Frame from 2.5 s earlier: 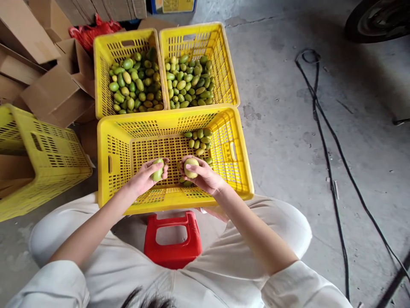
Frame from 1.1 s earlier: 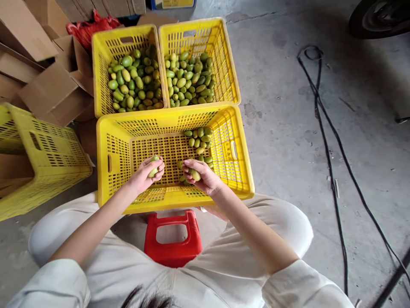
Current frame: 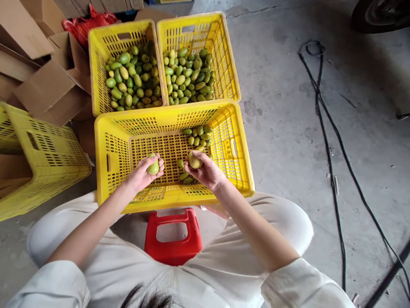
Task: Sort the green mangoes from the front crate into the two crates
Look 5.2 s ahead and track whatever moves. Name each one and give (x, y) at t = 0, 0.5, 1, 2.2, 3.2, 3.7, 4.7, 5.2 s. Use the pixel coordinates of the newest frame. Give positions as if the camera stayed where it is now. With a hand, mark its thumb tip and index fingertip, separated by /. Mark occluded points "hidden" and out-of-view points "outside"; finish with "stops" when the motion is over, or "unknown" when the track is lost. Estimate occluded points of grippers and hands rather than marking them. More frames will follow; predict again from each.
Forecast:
green mango: (152, 165) (160, 161) (162, 166) (163, 166) (155, 171) (152, 166) (157, 159) (154, 156)
pale yellow-green mango: (195, 160) (192, 156) (188, 165) (190, 170) (185, 161) (187, 163) (186, 164) (200, 148)
left hand: (160, 157)/(159, 157) (160, 158)/(163, 154) (162, 162)/(164, 158) (165, 160)/(167, 160) (164, 160)/(166, 165) (155, 149)/(158, 157) (158, 154)/(158, 151) (151, 148)/(156, 147)
right hand: (192, 154)/(193, 153) (195, 150)/(191, 147) (187, 155)/(184, 157) (184, 162)/(186, 160) (184, 162)/(183, 152) (189, 156)/(183, 153) (186, 159)/(181, 150) (206, 140)/(200, 140)

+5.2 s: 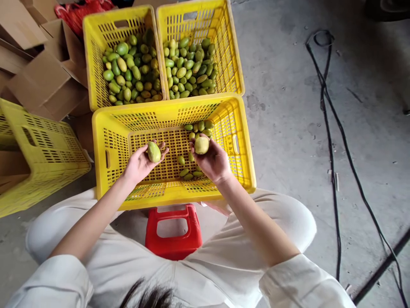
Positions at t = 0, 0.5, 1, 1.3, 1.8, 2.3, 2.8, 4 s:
green mango: (154, 152) (154, 160) (156, 169) (167, 164) (163, 163) (158, 162) (151, 159) (153, 161)
pale yellow-green mango: (201, 145) (193, 161) (185, 171) (192, 160) (188, 174) (183, 162) (195, 153) (194, 164)
left hand: (151, 145)/(156, 143) (156, 149)/(160, 152) (167, 161)/(163, 162) (167, 159)/(170, 155) (163, 156)/(167, 157) (168, 158)/(164, 159) (161, 152)/(159, 155) (164, 156)/(160, 156)
right hand: (208, 136)/(202, 136) (191, 150)/(190, 152) (176, 165)/(178, 162) (192, 153)/(191, 152) (180, 160)/(180, 163) (177, 162)/(181, 159) (193, 146)/(191, 143) (187, 153)/(190, 155)

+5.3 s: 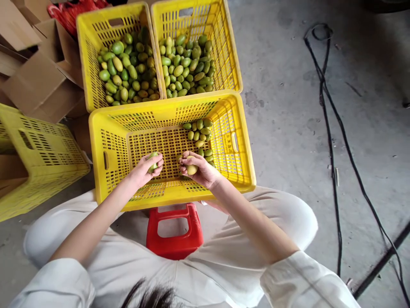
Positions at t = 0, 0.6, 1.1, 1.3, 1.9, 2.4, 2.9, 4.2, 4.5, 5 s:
green mango: (153, 162) (153, 171) (151, 177) (143, 183) (150, 184) (159, 177) (154, 178) (147, 182) (155, 176) (155, 186)
pale yellow-green mango: (192, 168) (197, 159) (193, 164) (206, 179) (200, 171) (192, 164) (200, 167) (191, 180) (199, 169) (193, 184)
left hand: (163, 156)/(161, 158) (163, 166)/(160, 164) (155, 176)/(155, 170) (154, 182)/(151, 176) (157, 185)/(154, 176) (160, 178)/(160, 168) (154, 172)/(161, 168) (154, 165)/(155, 177) (152, 171)/(158, 166) (162, 179)/(159, 183)
right hand: (183, 160)/(186, 156) (188, 158)/(189, 151) (197, 164)/(193, 155) (198, 177)/(199, 168) (198, 171)/(198, 163) (202, 157)/(193, 151) (199, 154)/(194, 156) (180, 179)/(184, 172) (199, 161)/(195, 158) (188, 176)/(190, 178)

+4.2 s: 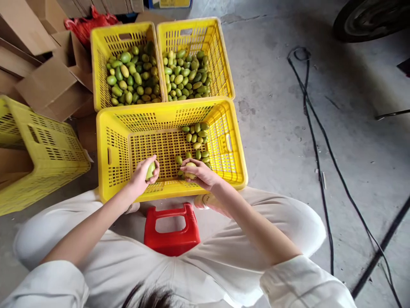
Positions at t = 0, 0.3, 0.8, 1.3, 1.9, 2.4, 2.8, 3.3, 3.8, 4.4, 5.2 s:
green mango: (151, 170) (158, 166) (156, 178) (152, 179) (131, 109) hidden hidden hidden hidden hidden hidden
pale yellow-green mango: (190, 170) (197, 160) (191, 178) (201, 50) hidden hidden hidden hidden hidden hidden hidden
left hand: (158, 156)/(158, 166) (156, 161)/(161, 157) (163, 172)/(160, 175) (159, 171)/(158, 172) (126, 105)/(129, 104) (159, 132)/(159, 129) (174, 167)/(174, 167) (178, 167)/(186, 161) (179, 176)/(177, 171) (158, 145)/(158, 144) (146, 140)/(156, 145)
right hand: (181, 168)/(184, 164) (198, 153)/(194, 151) (187, 171)/(189, 172) (224, 123)/(217, 119) (199, 173)/(199, 172) (196, 177)/(196, 179) (192, 147)/(189, 144) (190, 142)/(185, 139) (188, 158)/(188, 152) (187, 144)/(185, 141) (192, 135)/(185, 149)

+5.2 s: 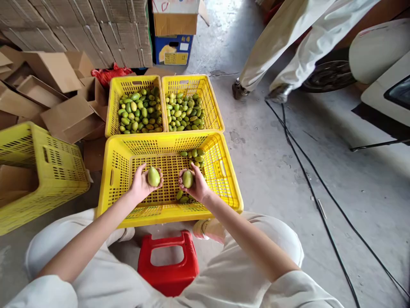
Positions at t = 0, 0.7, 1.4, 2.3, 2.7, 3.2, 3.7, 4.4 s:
plump light green mango: (153, 177) (151, 179) (157, 176) (152, 168) (141, 169) (136, 166) (151, 172) (154, 176)
oval green mango: (188, 178) (190, 178) (187, 173) (193, 168) (199, 174) (198, 167) (195, 168) (195, 171)
left hand: (149, 164)/(158, 169) (153, 165)/(158, 171) (160, 169)/(162, 166) (153, 163)/(154, 160) (143, 157)/(147, 164) (142, 153)/(141, 158) (150, 165)/(155, 164) (154, 166)/(155, 168)
right hand: (189, 161)/(183, 173) (190, 164)/(185, 169) (182, 167)/(182, 163) (192, 158)/(188, 157) (192, 158)/(193, 168) (195, 158)/(196, 158) (194, 160)/(193, 161) (193, 158)/(193, 165)

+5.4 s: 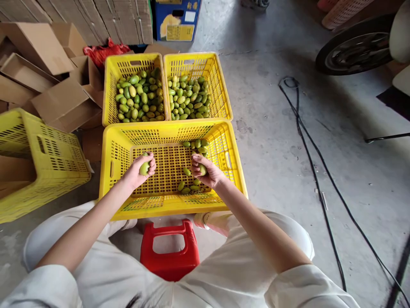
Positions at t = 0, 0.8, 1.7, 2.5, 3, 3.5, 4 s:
plump light green mango: (144, 167) (146, 167) (146, 164) (151, 160) (146, 164) (150, 169) (158, 165)
left hand: (154, 158)/(151, 158) (155, 156)/(153, 161) (147, 152)/(149, 154) (151, 150)/(156, 153) (150, 149)/(154, 159) (157, 161)/(154, 160) (157, 160)/(161, 155)
right hand: (193, 158)/(195, 158) (198, 150)/(200, 158) (202, 150)/(198, 154) (199, 154)/(191, 151) (197, 151)/(194, 155) (196, 157)/(195, 147) (199, 156)/(196, 153)

